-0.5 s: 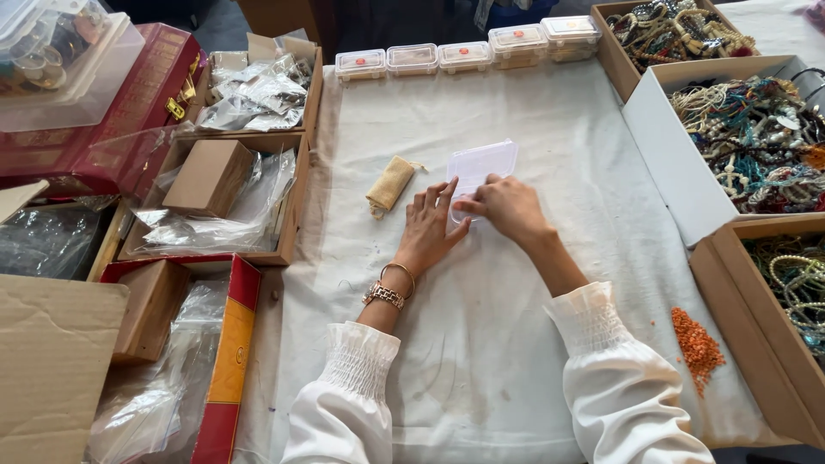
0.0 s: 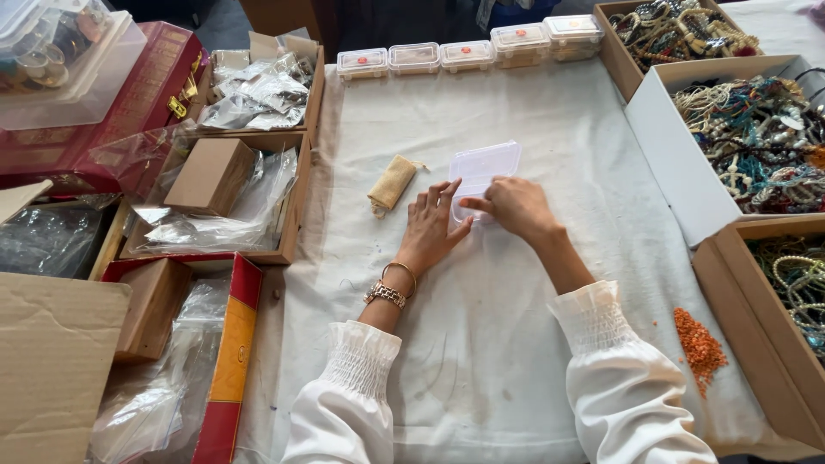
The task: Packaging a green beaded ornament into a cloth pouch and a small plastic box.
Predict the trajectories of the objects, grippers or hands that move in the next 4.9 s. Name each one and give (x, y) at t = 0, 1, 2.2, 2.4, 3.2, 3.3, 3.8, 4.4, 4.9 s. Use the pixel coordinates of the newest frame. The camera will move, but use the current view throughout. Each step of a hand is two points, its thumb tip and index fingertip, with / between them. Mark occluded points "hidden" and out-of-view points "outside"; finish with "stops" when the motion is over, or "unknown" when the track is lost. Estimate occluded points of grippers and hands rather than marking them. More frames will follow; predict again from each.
right hand: (460, 207)/(486, 210) (450, 209)/(471, 209) (449, 208)/(476, 215) (446, 211)/(467, 213) (443, 219)/(467, 214) (444, 217)/(467, 213) (441, 219)/(466, 217) (457, 209)/(481, 210) (455, 210)/(478, 210)

